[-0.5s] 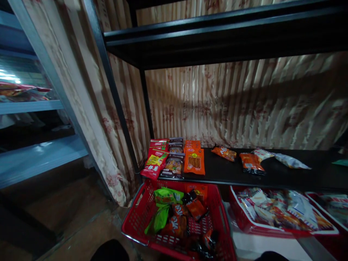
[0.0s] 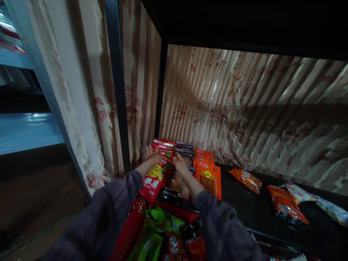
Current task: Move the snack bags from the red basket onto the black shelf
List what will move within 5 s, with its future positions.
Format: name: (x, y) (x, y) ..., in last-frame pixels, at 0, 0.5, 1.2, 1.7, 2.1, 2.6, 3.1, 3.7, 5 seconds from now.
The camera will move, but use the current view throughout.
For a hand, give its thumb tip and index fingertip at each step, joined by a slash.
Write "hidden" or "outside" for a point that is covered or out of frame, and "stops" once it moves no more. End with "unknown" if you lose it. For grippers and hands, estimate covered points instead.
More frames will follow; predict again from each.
red snack bag with yellow picture: (155, 178) (158, 181) (158, 184) (160, 183) (161, 184) (159, 182) (158, 175) (160, 177) (158, 174)
left hand: (161, 155)/(160, 149) (164, 152)/(159, 148) (165, 154)/(160, 148) (165, 154)/(160, 149) (165, 154)/(161, 148) (159, 151)/(159, 147) (163, 186)/(158, 171) (162, 169)/(155, 162) (149, 166)/(148, 165)

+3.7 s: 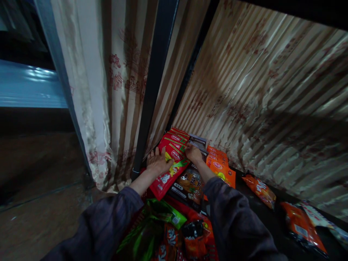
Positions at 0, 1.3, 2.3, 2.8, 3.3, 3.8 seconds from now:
red snack bag with yellow picture: (167, 167) (166, 163) (166, 160) stops
left hand: (172, 159)/(165, 149) (158, 152)/(156, 151) (160, 154)/(159, 150) (167, 160)/(160, 150) (193, 187)/(189, 173) (188, 191)/(187, 175)
right hand: (187, 148)/(185, 146) (182, 154)/(183, 147) (181, 152)/(179, 147) (188, 161)/(187, 154) (210, 186)/(207, 176) (195, 185)/(193, 175)

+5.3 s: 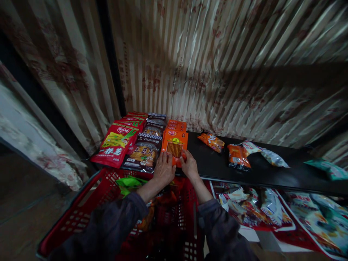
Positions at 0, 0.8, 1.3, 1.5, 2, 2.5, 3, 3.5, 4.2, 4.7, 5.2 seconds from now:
orange snack stick bag: (175, 187) (175, 187) (175, 187) (175, 187) (175, 185) (173, 189) (168, 243) (152, 231) (149, 224) (160, 210) (160, 201)
left hand: (174, 164)/(170, 153) (172, 175)/(174, 163) (158, 198)/(163, 193) (160, 188)/(163, 182) (163, 184)/(164, 180) (163, 182)/(164, 184) (158, 192)/(157, 193) (154, 190)/(157, 193) (149, 178)/(149, 183) (153, 187)/(154, 189) (156, 191)/(157, 190)
right hand: (182, 157)/(180, 149) (178, 168)/(176, 159) (172, 197)/(170, 190) (179, 187)/(179, 178) (182, 185)/(183, 176) (180, 186)/(178, 185) (187, 191)/(185, 190) (173, 185)/(175, 182) (171, 199)/(171, 195) (179, 189)/(179, 189) (180, 190)/(179, 187)

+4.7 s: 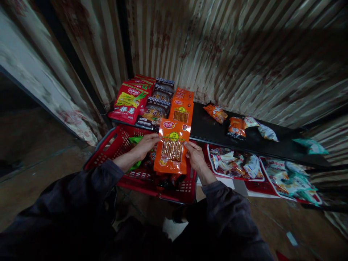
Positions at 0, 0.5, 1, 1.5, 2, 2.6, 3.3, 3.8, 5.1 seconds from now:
orange snack stick bag: (172, 147) (173, 141) (171, 130) (174, 130) (174, 132) (162, 138) (171, 155) (173, 155) (169, 135)
left hand: (163, 139)/(163, 141) (166, 141)/(166, 142) (166, 139)/(167, 132) (169, 149)/(170, 135) (165, 142)/(158, 125) (166, 141)/(168, 137) (167, 146)/(173, 148) (164, 139)/(167, 138) (164, 146)/(167, 129)
right hand: (183, 143)/(183, 144) (185, 142)/(183, 143) (178, 149)/(178, 148) (179, 147)/(177, 143) (181, 147)/(178, 142) (161, 170)/(158, 154) (189, 140)/(188, 139) (191, 140)/(189, 141) unknown

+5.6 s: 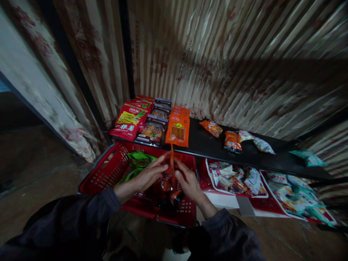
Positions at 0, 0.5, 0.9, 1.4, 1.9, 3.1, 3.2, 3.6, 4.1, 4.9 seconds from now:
orange snack stick bag: (172, 164) (177, 159) (171, 167) (174, 152) (180, 127) stops
left hand: (170, 166)/(174, 154) (168, 165)/(167, 153) (166, 170)/(162, 166) (167, 154)/(167, 148) (170, 132)/(171, 123) (171, 135)/(174, 130) (175, 136)/(175, 130) (177, 138)/(176, 132) stops
right hand: (174, 172)/(172, 158) (181, 166)/(177, 163) (175, 171)/(173, 172) (181, 160)/(180, 156) (186, 135)/(186, 133) (184, 137)/(183, 132) (184, 137)/(182, 132) (184, 137)/(183, 133) (182, 144)/(178, 138) (184, 144)/(179, 140)

